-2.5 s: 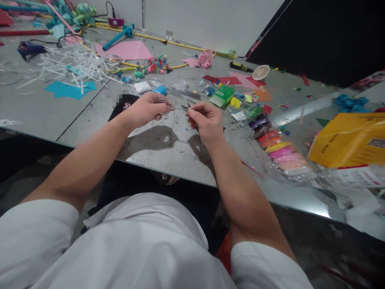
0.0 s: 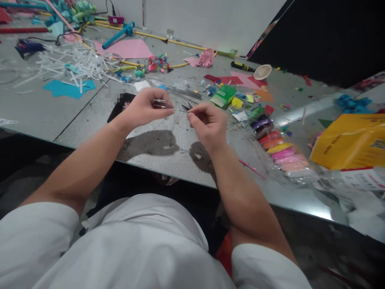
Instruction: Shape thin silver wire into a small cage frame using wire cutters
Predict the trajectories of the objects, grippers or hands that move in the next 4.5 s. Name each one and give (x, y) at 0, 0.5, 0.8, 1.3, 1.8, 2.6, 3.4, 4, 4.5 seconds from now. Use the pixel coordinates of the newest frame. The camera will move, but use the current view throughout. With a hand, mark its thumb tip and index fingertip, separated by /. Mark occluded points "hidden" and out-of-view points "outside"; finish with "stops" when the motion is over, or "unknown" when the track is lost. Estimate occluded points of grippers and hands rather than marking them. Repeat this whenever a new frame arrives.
thin silver wire frame: (170, 107) (169, 108) (169, 108) (170, 109) (169, 102) (164, 108) (180, 124) (181, 129) (179, 131)
left hand: (177, 111)/(166, 109) (181, 114)/(165, 111) (182, 115)/(165, 111) (183, 118)/(168, 112) (181, 100)/(168, 102) (171, 97)/(164, 99) (177, 132)/(178, 125) (175, 134)/(178, 133) (173, 135)/(174, 136)
right hand: (182, 113)/(188, 116) (182, 111)/(191, 118) (181, 113)/(189, 119) (184, 115)/(189, 116) (199, 93)/(195, 111) (186, 120)/(189, 119) (190, 124)/(191, 126) (181, 124)/(186, 126) (176, 121)/(186, 120)

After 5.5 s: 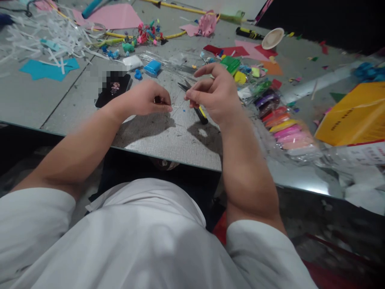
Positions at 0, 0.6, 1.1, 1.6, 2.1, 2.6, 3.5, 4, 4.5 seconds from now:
thin silver wire frame: (169, 105) (177, 111) (173, 90) (169, 84) (173, 113) (172, 110) (173, 98) (175, 95) (175, 96)
left hand: (169, 111)/(167, 103) (176, 121)/(171, 121) (182, 96)/(167, 103) (165, 94)/(160, 97) (171, 119)/(168, 117) (171, 118)/(167, 113) (169, 104)/(165, 102) (171, 101)/(168, 102) (172, 103)/(168, 102)
right hand: (176, 91)/(197, 77) (163, 104)/(181, 88) (166, 107)/(180, 94) (178, 92)/(186, 89) (166, 109)/(179, 108) (169, 108)/(174, 110) (165, 97)/(175, 102) (162, 92)/(174, 98) (161, 93)/(172, 96)

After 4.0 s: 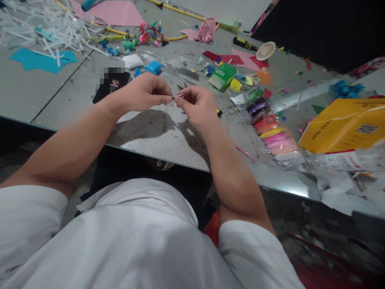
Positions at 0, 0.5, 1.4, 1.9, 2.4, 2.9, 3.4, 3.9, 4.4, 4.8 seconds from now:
thin silver wire frame: (174, 97) (174, 98) (171, 98) (171, 101) (169, 106) (172, 101) (173, 101) (172, 101) (170, 104) (173, 104)
left hand: (170, 103)/(167, 103) (171, 105)/(167, 103) (176, 100)/(163, 107) (177, 103)/(162, 107) (176, 113)/(165, 112) (172, 108)/(165, 109) (174, 109)/(163, 105) (171, 110)/(164, 107) (170, 112)/(161, 108) (171, 110)/(166, 108)
right hand: (162, 93)/(173, 100) (162, 94)/(171, 98) (167, 89)/(174, 97) (169, 92)/(174, 100) (162, 100)/(170, 104) (161, 103)/(173, 102) (161, 103)/(171, 102) (164, 105)/(171, 106) (164, 105)/(172, 107) (168, 103)/(173, 105)

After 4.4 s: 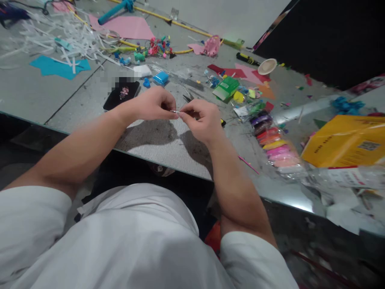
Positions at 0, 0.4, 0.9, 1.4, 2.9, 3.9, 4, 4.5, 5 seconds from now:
left hand: (176, 120)/(167, 116) (177, 118)/(171, 115) (177, 114)/(171, 114) (176, 117)/(167, 117) (173, 116)/(168, 114) (172, 112)/(170, 113) (172, 114)/(169, 114) (170, 118)/(168, 116) (170, 119)/(165, 116)
right hand: (171, 113)/(178, 115) (174, 111)/(178, 113) (178, 108)/(177, 112) (173, 111)/(174, 113) (167, 108)/(174, 107) (173, 124)/(168, 110) (174, 121)/(169, 110) (167, 117)/(169, 116) (172, 114)/(170, 114)

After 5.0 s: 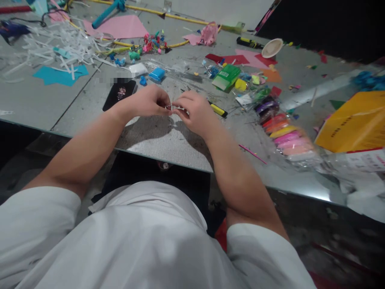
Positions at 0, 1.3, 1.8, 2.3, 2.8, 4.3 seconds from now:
thin silver wire frame: (172, 108) (173, 96) (172, 97) (172, 98) (170, 107) (171, 107)
left hand: (169, 115)/(164, 113) (177, 102)/(166, 100) (170, 103)/(164, 101) (175, 104)/(166, 102) (167, 111)/(162, 110) (164, 110)/(168, 113)
right hand: (171, 110)/(168, 111) (174, 101)/(169, 108) (173, 101)/(165, 104) (171, 103)/(165, 105) (170, 106)/(165, 110) (165, 105)/(178, 111)

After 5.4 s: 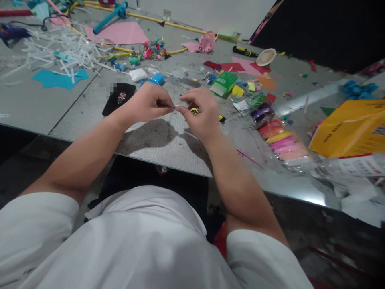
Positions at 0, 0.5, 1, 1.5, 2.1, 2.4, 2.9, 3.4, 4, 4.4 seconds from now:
left hand: (170, 109)/(167, 114) (174, 104)/(171, 109) (180, 106)/(175, 106) (178, 105)/(169, 110) (176, 108)/(170, 111) (179, 113)/(172, 114) stops
right hand: (169, 108)/(173, 104) (168, 95)/(178, 99) (180, 87)/(183, 99) (175, 89)/(182, 102) (173, 104)/(180, 101) (168, 108)/(177, 109) (170, 111)/(175, 113) (169, 110)/(175, 110) (169, 110)/(175, 111) (171, 121)/(171, 112)

